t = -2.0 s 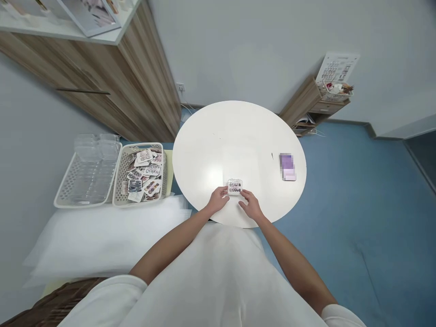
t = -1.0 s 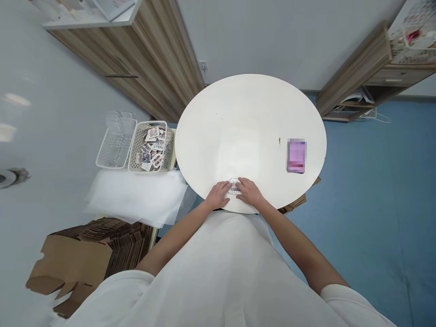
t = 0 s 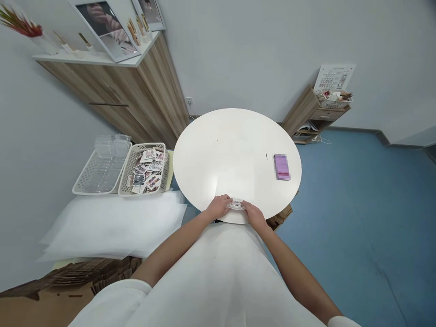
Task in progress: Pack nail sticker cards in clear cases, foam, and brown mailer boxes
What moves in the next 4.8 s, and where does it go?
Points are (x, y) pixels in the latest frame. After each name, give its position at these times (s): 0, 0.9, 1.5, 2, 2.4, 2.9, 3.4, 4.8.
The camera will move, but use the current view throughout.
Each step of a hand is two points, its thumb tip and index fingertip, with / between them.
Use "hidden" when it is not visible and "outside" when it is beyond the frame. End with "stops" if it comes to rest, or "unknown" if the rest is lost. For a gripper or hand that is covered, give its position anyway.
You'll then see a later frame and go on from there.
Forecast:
white foam wrapping sheet: (236, 188) (229, 181) (228, 180) (231, 185) (232, 191) (230, 191) (233, 190) (227, 190)
left hand: (230, 210)/(235, 204) (225, 192)/(223, 196) (225, 193)/(232, 193) (227, 206)/(231, 195) (229, 208)/(230, 204) (221, 192)/(220, 191) (218, 187)/(216, 183) (221, 205)/(211, 195)
right hand: (245, 210)/(240, 204) (241, 189)/(238, 190) (240, 193)/(234, 194) (235, 207)/(233, 197) (234, 209)/(234, 205) (238, 193)/(238, 194) (247, 196)/(245, 190) (239, 202)/(237, 194)

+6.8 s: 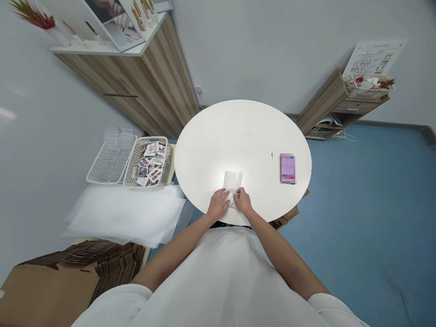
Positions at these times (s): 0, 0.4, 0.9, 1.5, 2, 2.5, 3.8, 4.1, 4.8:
white foam wrapping sheet: (232, 186) (232, 186) (237, 189) (236, 189) (221, 183) (189, 160) (188, 157) stops
left hand: (229, 202)/(231, 194) (232, 204)/(233, 193) (233, 201)/(232, 195) (229, 193)/(225, 188) (218, 191)/(215, 182) (185, 171)/(183, 161) (184, 214)/(185, 207) (149, 238)/(149, 228) (84, 316)/(74, 309)
right hand: (236, 196)/(235, 193) (236, 210)/(232, 194) (240, 197)/(239, 197) (241, 195)/(242, 187) (224, 195)/(227, 184) (188, 173)/(193, 161) (195, 213)/(193, 208) unknown

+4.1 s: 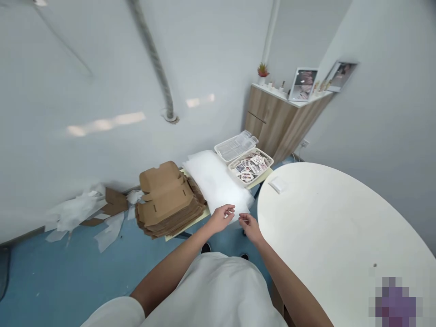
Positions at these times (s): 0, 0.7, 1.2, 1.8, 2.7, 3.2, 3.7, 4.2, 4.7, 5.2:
brown cardboard mailer box: (163, 191) (163, 191) (166, 188) (166, 185) (264, 188) (317, 242) (313, 245) (314, 239) stops
left hand: (234, 214)/(236, 208) (173, 216)/(169, 206) (166, 211)/(169, 213) (161, 211)/(166, 212) (230, 203)/(223, 194) (283, 229)/(280, 225) (287, 223)/(287, 222) (289, 235)/(292, 222) (289, 244)/(301, 237) (297, 244)/(314, 228)

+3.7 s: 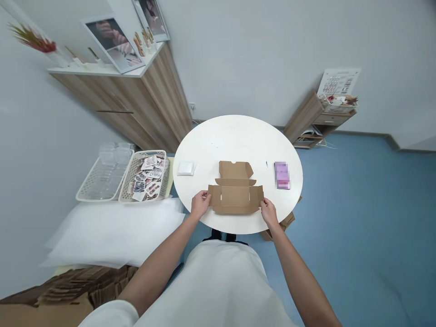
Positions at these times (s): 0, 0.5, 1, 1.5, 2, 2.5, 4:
brown cardboard mailer box: (236, 190) (233, 184) (234, 181) (235, 180) (230, 191) (225, 195) (223, 201)
left hand: (210, 196)/(210, 194) (218, 201)/(214, 190) (225, 206)/(228, 192) (228, 200)/(229, 178) (222, 212)/(227, 191) (205, 211)/(201, 200) (214, 224)/(211, 195)
right hand: (262, 201)/(258, 202) (261, 199)/(266, 192) (251, 170)/(251, 169) (252, 174)/(250, 178) (237, 213)/(238, 189) (234, 218)/(236, 195) (229, 228)/(232, 199)

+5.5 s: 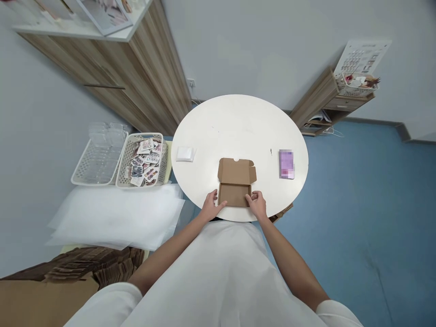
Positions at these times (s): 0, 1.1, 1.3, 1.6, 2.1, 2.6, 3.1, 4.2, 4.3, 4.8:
white foam wrapping sheet: (185, 154) (185, 154) (185, 154) (185, 154) (185, 154) (199, 165) (225, 176) (234, 182) stops
brown cardboard mailer box: (236, 184) (248, 165) (248, 165) (250, 162) (250, 162) (250, 162) (250, 162) (250, 162) (249, 161) (243, 171)
left hand: (225, 202)/(216, 189) (241, 179)/(237, 172) (236, 182)/(231, 174) (211, 178)/(206, 172) (180, 159)/(174, 154) (182, 161)/(183, 158) (210, 168)/(211, 165) (246, 178)/(243, 173) (242, 175)/(238, 170) (229, 179)/(231, 183)
right hand: (249, 196)/(252, 195) (261, 184)/(263, 177) (262, 185)/(267, 178) (250, 186)/(257, 178) (193, 158)/(202, 154) (193, 161)/(195, 158) (224, 168)/(225, 164) (255, 182)/(253, 173) (260, 179)/(259, 170) (254, 185)/(253, 179)

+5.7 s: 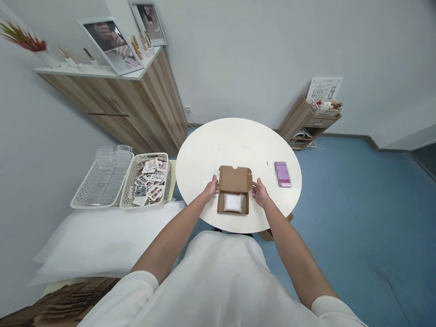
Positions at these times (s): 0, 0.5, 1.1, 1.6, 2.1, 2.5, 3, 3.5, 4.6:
brown cardboard mailer box: (234, 191) (234, 196) (235, 200) (234, 202) (233, 203) (232, 200) (233, 201) (232, 200) (238, 203)
left hand: (214, 175)/(220, 182) (206, 184)/(217, 185) (219, 193)/(224, 192) (223, 212)/(222, 202) (221, 220)/(221, 200) (220, 199)/(220, 194) (220, 199)/(220, 190) (217, 197)/(217, 194) (228, 208)/(224, 199)
right hand: (260, 179)/(249, 182) (261, 190)/(250, 188) (257, 197)/(249, 193) (243, 212)/(244, 208) (242, 220)/(248, 204) (249, 198)/(247, 201) (249, 200)/(247, 195) (248, 203)/(250, 196) (250, 209)/(253, 202)

